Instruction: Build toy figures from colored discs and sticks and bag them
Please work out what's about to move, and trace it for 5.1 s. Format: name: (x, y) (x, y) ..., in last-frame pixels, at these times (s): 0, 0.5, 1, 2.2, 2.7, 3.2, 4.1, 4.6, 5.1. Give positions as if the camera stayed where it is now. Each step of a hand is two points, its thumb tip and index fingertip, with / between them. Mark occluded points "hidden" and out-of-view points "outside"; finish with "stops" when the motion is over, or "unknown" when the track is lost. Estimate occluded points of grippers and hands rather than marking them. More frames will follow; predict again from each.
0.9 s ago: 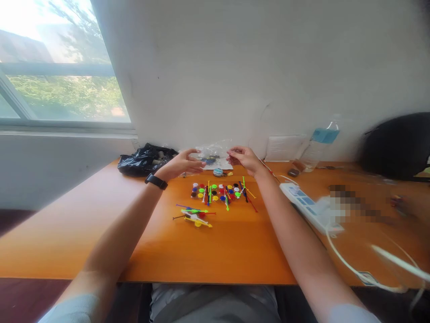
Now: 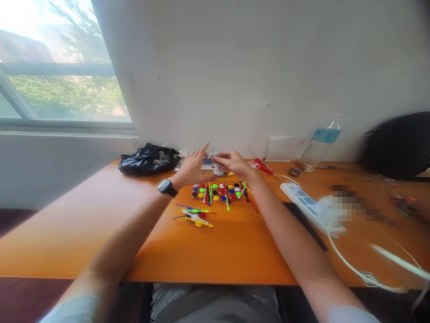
clear plastic bag: (210, 159) (211, 159) (210, 161) (219, 166) (217, 166) (194, 158) (192, 159) (197, 162) (202, 162)
blue disc-and-stick figure: (189, 207) (189, 207) (189, 207) (189, 207) (189, 207) (189, 207) (189, 192) (215, 152) (222, 148)
left hand: (216, 178)/(210, 143) (212, 173)/(208, 145) (212, 172)/(210, 144) (219, 179)/(228, 147) (212, 175)/(221, 152) (194, 165)/(196, 140) (199, 168)/(200, 143) (204, 172)/(207, 145) (207, 172)/(212, 145)
right hand: (212, 157)/(213, 160) (218, 156)/(220, 154) (209, 158)/(214, 153) (224, 138)/(209, 155) (215, 140)/(201, 159) (197, 169)/(200, 175) (187, 192)/(188, 193) (219, 151)/(220, 151) (227, 144)/(227, 146)

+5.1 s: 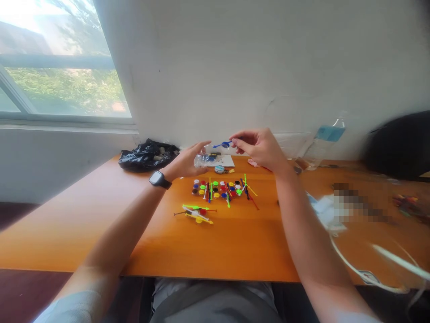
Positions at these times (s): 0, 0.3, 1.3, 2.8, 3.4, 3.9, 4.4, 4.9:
clear plastic bag: (203, 159) (207, 158) (209, 157) (205, 154) (205, 155) (202, 153) (198, 149) (207, 156)
blue disc-and-stick figure: (225, 144) (222, 151) (217, 154) hidden hidden hidden hidden hidden
green disc-and-stick figure: (196, 207) (196, 207) (196, 207) (196, 207) (195, 207) (194, 196) (206, 184) (224, 144)
left hand: (209, 169)/(214, 142) (212, 167)/(215, 137) (216, 165)/(216, 137) (208, 162)/(209, 138) (208, 163)/(210, 139) (207, 161)/(207, 137) (202, 159)/(203, 134) (213, 164)/(212, 140)
right hand: (230, 140)/(230, 142) (223, 145)/(226, 146) (223, 147)/(221, 147) (193, 206)/(199, 206) (191, 207)/(194, 207) (192, 193)/(195, 193) (202, 177)/(196, 171) (229, 133)/(231, 134)

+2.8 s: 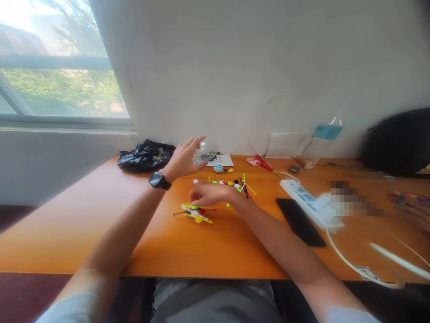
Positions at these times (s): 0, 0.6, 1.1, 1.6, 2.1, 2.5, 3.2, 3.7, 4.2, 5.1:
clear plastic bag: (203, 154) (203, 155) (200, 153) (196, 149) (206, 156) (212, 159) (211, 156) (201, 153) (202, 153) (199, 149)
green disc-and-stick figure: (196, 207) (194, 207) (192, 196) (204, 184) (222, 144) (216, 160) (209, 163) (198, 158) (198, 159) hidden
black disc-and-stick figure: (187, 212) (187, 212) (187, 212) (187, 212) (187, 212) (187, 212) (187, 212) (187, 212) (189, 205) (195, 176)
left hand: (206, 162)/(207, 138) (206, 163)/(208, 139) (205, 161)/(205, 137) (200, 159)/(201, 134) (211, 164)/(210, 140) (217, 167)/(215, 144) (216, 165)/(213, 142) (205, 158)/(202, 138) (207, 159)/(204, 140) (201, 157)/(200, 136)
right hand: (192, 206)/(198, 206) (190, 207)/(193, 207) (191, 193)/(194, 193) (200, 177)/(194, 172) (227, 133)/(229, 133) (220, 150)/(221, 151) (221, 143)/(222, 149) (197, 200)/(198, 201) (191, 207)/(192, 206) (198, 181)/(199, 174)

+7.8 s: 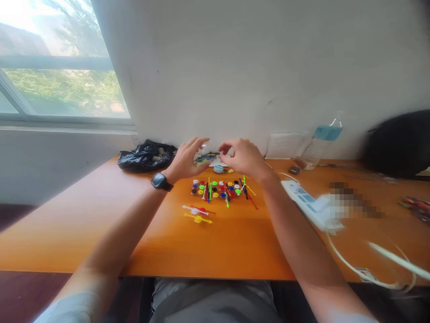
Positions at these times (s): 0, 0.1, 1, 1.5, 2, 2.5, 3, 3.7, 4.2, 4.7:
red disc-and-stick figure: (202, 210) (202, 210) (203, 210) (201, 205) (199, 202) (198, 185) (221, 139) (209, 157) hidden hidden
left hand: (211, 163)/(211, 141) (209, 161)/(208, 140) (205, 161)/(205, 141) (205, 161)/(205, 141) (206, 161)/(206, 141) (205, 161)/(206, 140) (215, 161)/(213, 138) (222, 166)/(223, 145) (211, 160)/(210, 138) (209, 162)/(208, 140)
right hand: (222, 156)/(220, 154) (223, 154)/(222, 154) (213, 223)/(215, 213) (213, 205)/(212, 203) (207, 201)/(209, 200) (208, 176)/(208, 180) (234, 137)/(231, 139) (216, 152)/(211, 154) (216, 157)/(227, 165) unknown

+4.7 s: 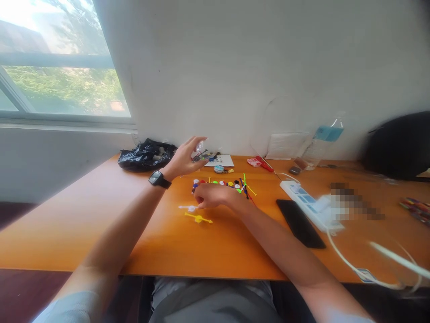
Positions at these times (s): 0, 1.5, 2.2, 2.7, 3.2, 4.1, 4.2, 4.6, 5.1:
clear plastic bag: (202, 153) (210, 159) (203, 151) (205, 155) (214, 161) (213, 160) (213, 160) (220, 186) (218, 204)
yellow disc-and-stick figure: (198, 219) (198, 219) (198, 219) (205, 199) (216, 165) (215, 162) (217, 166) (223, 181) (217, 196)
left hand: (209, 161)/(209, 140) (218, 167)/(218, 146) (207, 160)/(209, 139) (210, 161)/(210, 139) (225, 168)/(224, 148) (223, 161)/(218, 140) (225, 162)/(215, 137) (223, 174)/(221, 167) (216, 192)/(205, 199)

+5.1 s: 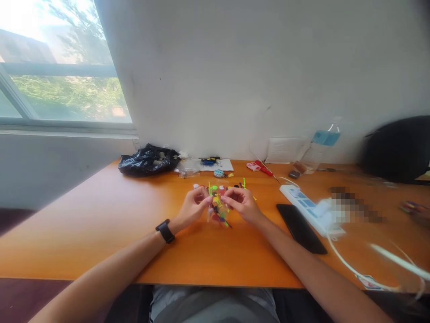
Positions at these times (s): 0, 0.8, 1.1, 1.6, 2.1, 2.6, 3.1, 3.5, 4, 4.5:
clear plastic bag: (218, 209) (217, 213) (217, 212) (216, 210) (217, 210) (218, 211) (217, 212) (218, 216) (217, 222) (216, 217)
yellow disc-and-stick figure: (217, 202) (217, 203) (217, 202) (217, 202) (217, 202) (217, 202) (217, 203) (217, 206) (215, 212) (216, 207)
left hand: (216, 197)/(205, 205) (215, 195)/(210, 200) (213, 192)/(210, 193) (209, 189)/(206, 188) (209, 189)/(207, 188) (208, 191)/(209, 192) (211, 193)/(208, 191) (214, 195)/(212, 188) (216, 197)/(215, 199) (212, 197)/(210, 196)
right hand: (222, 198)/(225, 204) (222, 195)/(224, 197) (224, 193)/(223, 194) (225, 196)/(224, 189) (227, 190)/(226, 190) (229, 189)/(228, 193) (229, 192)/(227, 195) (223, 195)/(222, 198) (221, 197)/(218, 199) (224, 196)/(223, 194)

